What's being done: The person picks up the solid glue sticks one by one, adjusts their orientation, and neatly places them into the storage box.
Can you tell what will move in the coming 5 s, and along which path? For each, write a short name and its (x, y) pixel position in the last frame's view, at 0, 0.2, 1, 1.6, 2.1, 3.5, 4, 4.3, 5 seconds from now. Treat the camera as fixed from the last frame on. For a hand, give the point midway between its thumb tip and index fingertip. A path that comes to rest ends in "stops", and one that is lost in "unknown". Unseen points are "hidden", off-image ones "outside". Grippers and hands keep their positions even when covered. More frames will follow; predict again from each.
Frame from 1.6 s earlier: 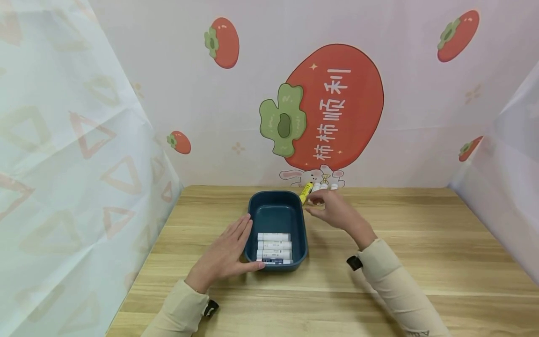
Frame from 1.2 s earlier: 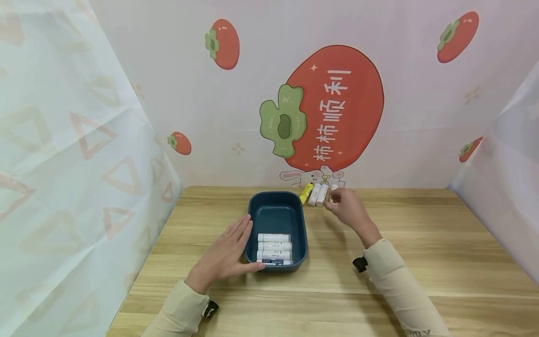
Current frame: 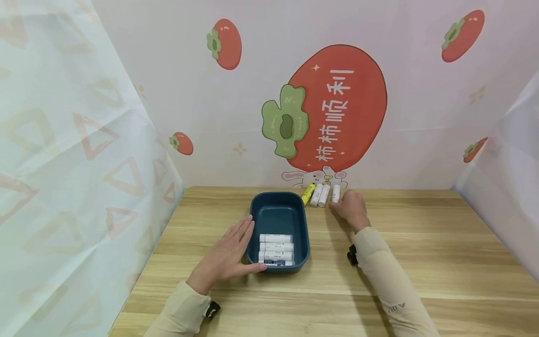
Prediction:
white glue stick: (336, 195) (335, 195) (340, 193) (341, 190) (341, 189) (300, 194) (283, 209) (280, 216) (274, 224)
right hand: (332, 207) (332, 208) (341, 204) (345, 194) (344, 191) (306, 194) (289, 210) (284, 216) (278, 223)

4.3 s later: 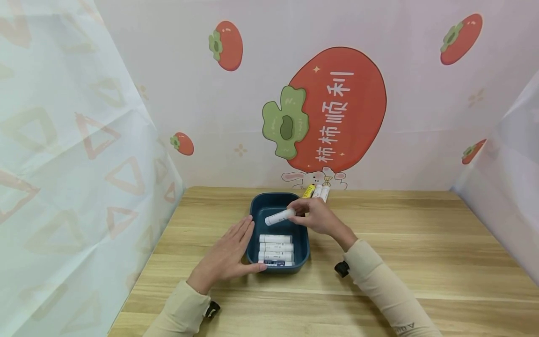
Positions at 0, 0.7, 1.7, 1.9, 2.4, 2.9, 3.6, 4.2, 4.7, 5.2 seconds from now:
white glue stick: (280, 216) (274, 224) (275, 231) stops
right hand: (284, 216) (278, 223) (283, 233) (284, 233) (281, 232) (294, 203) (318, 199) (319, 203) (322, 203) (330, 205)

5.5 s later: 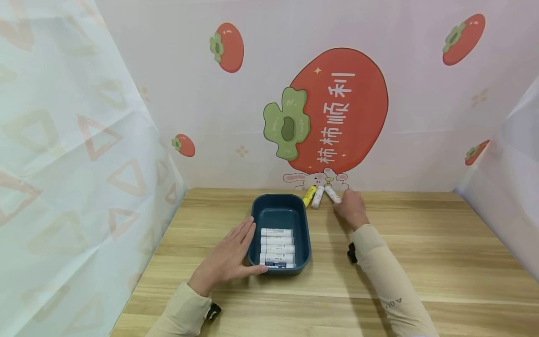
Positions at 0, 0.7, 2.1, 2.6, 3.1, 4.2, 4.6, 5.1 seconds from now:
white glue stick: (334, 195) (336, 192) (313, 183) (295, 189) (283, 202) (276, 219) stops
right hand: (336, 206) (341, 195) (320, 185) (303, 191) (289, 201) (280, 217) (279, 219) (281, 224)

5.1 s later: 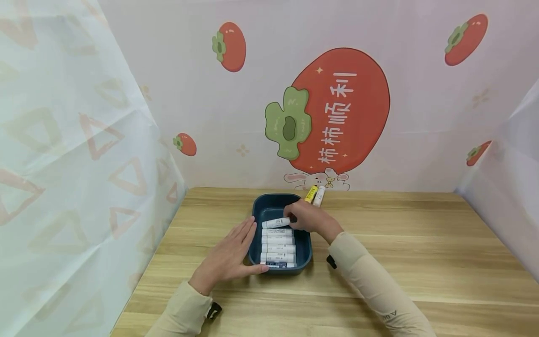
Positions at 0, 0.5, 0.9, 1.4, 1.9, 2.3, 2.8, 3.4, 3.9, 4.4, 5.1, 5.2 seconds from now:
white glue stick: (319, 197) (319, 197) (319, 197) (319, 197) (319, 197) (319, 197) (319, 195) (319, 195) (322, 195) (328, 195) (331, 191) (331, 191)
right hand: (282, 224) (284, 227) (285, 227) (284, 216) (301, 195) (311, 194) (316, 203) (313, 202) (320, 206) (330, 202) (335, 193) (335, 192)

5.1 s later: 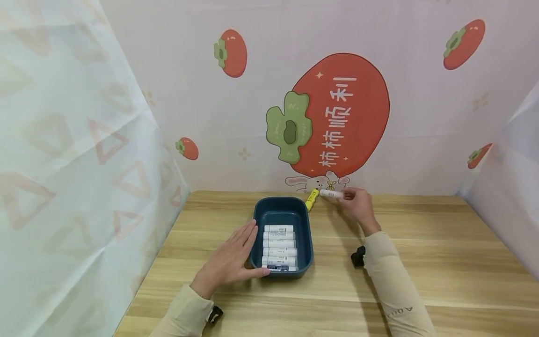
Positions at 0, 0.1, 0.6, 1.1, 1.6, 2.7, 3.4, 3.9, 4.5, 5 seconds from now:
white glue stick: (332, 194) (332, 194) (328, 190) (321, 185) (307, 185) (279, 209) (276, 218) stops
right hand: (336, 195) (336, 195) (334, 191) (327, 186) (314, 186) (284, 208) (279, 217) (283, 220) (284, 223) (285, 224)

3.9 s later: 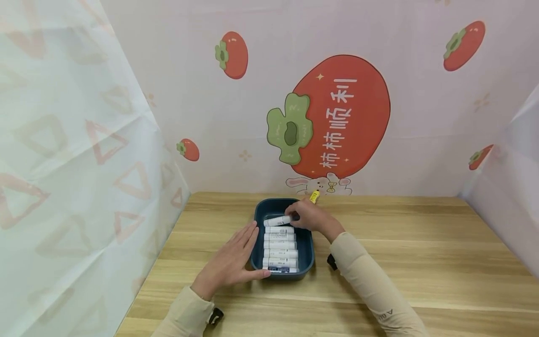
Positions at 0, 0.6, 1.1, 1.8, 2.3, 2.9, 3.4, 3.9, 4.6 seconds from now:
right hand: (284, 221) (285, 224) (286, 225) (287, 218) (299, 194) (309, 199) (308, 206) (309, 205) (315, 208)

